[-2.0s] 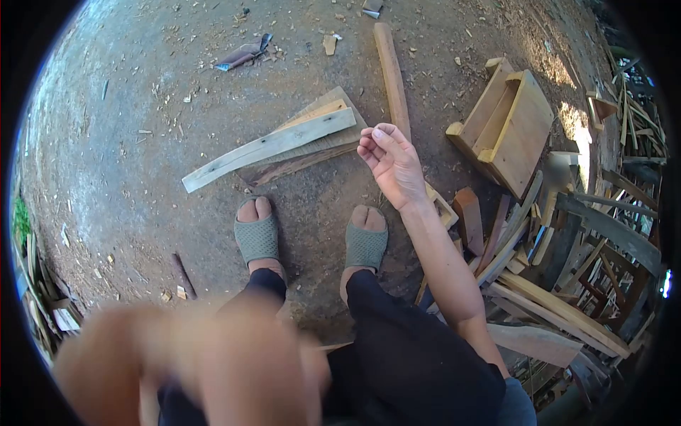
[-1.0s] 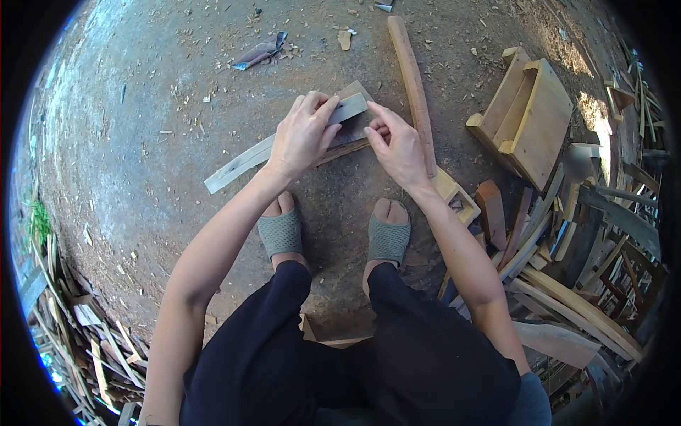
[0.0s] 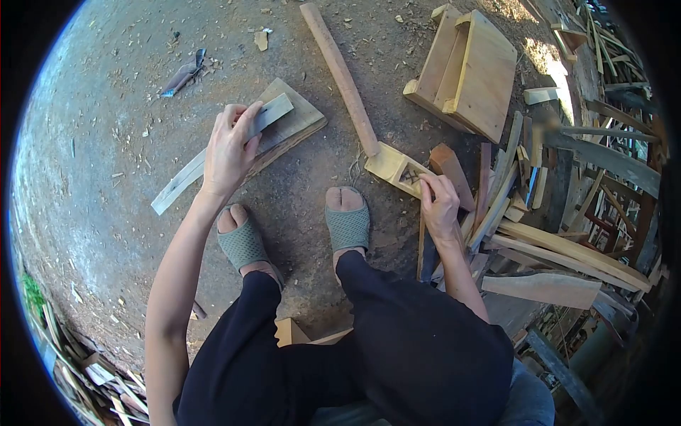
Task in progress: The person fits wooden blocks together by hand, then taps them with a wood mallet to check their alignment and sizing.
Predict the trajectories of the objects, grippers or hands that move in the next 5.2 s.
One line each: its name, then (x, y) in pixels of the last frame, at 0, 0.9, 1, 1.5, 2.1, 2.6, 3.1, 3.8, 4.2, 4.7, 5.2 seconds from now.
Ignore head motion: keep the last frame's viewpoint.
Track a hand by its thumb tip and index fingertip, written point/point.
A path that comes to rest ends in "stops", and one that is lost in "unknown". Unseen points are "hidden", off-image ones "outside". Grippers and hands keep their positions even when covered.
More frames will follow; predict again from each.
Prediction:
pale grey wooden slat: (206, 159) (189, 162) (189, 162) (189, 162) (189, 162) (189, 162) (189, 162) (189, 162) (188, 160) (172, 170) (168, 172)
long brown wooden mallet stick: (344, 78) (344, 78) (344, 78) (344, 78) (344, 78) (344, 78) (335, 71) (335, 71) (303, 89) (277, 107) (287, 102)
small metal nail: hidden hidden hidden (366, 174) (314, 163) (263, 107) (270, 104) (279, 104) stops
left hand: (255, 137)/(261, 102) (260, 142)/(252, 97) (261, 142)/(256, 99) (330, 181)/(332, 162) (301, 161)/(307, 156) (254, 111)/(254, 106) (265, 109)/(264, 104) (275, 110)/(273, 101) (272, 111)/(271, 105) stops
right hand: (424, 183)/(424, 176) (426, 182)/(430, 181) (430, 187)/(432, 184) (367, 181)/(376, 154) (324, 169)/(327, 143) (346, 121)/(345, 100) (343, 110)/(356, 75) (343, 109)/(355, 74) (323, 144)/(336, 102) (316, 153)/(326, 109) (319, 161)/(328, 118)

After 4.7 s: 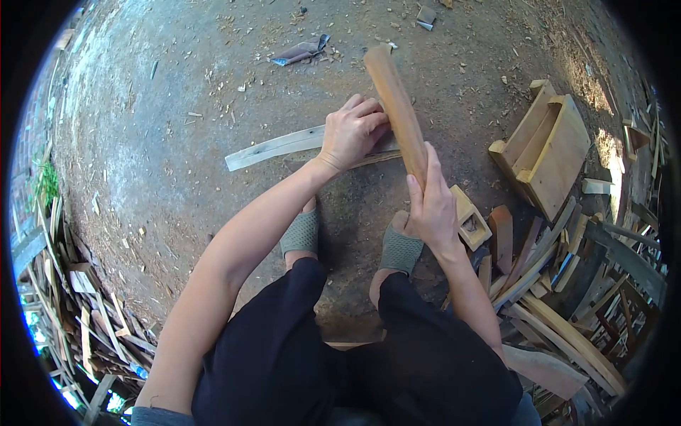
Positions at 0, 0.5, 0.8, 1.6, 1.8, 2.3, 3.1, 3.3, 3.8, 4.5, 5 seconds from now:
pale grey wooden slat: (309, 138) (300, 138) (294, 139) (296, 144) (296, 146) (284, 150) (278, 152) (278, 151) (280, 152) (282, 153) (277, 157)
long brown wooden mallet stick: (404, 125) (417, 125) (409, 131) (408, 128) (407, 127) (419, 114) (405, 130) (436, 120) (407, 130) (426, 123) (436, 147)
small metal nail: (391, 120) (392, 120) hidden hidden hidden (386, 115) (386, 115) (386, 115) (386, 115) (386, 115) (385, 105)
left hand: (387, 125)/(387, 120) (384, 126)/(386, 121) (384, 127)/(385, 120) (376, 132)/(385, 113) (377, 129)/(378, 106) (369, 134)/(363, 111) (369, 134)/(364, 110) (368, 136)/(363, 114) (367, 135)/(361, 111) (370, 134)/(364, 111) (364, 130)/(357, 108)
right hand: (414, 177)/(437, 143) (415, 185)/(436, 151) (413, 184)/(431, 153) (418, 178)/(435, 143) (416, 178)/(436, 144) (419, 177)/(439, 142) (419, 172)/(437, 144) (426, 183)/(447, 155) (414, 175)/(426, 151) (421, 166)/(437, 142) (432, 168)/(448, 150)

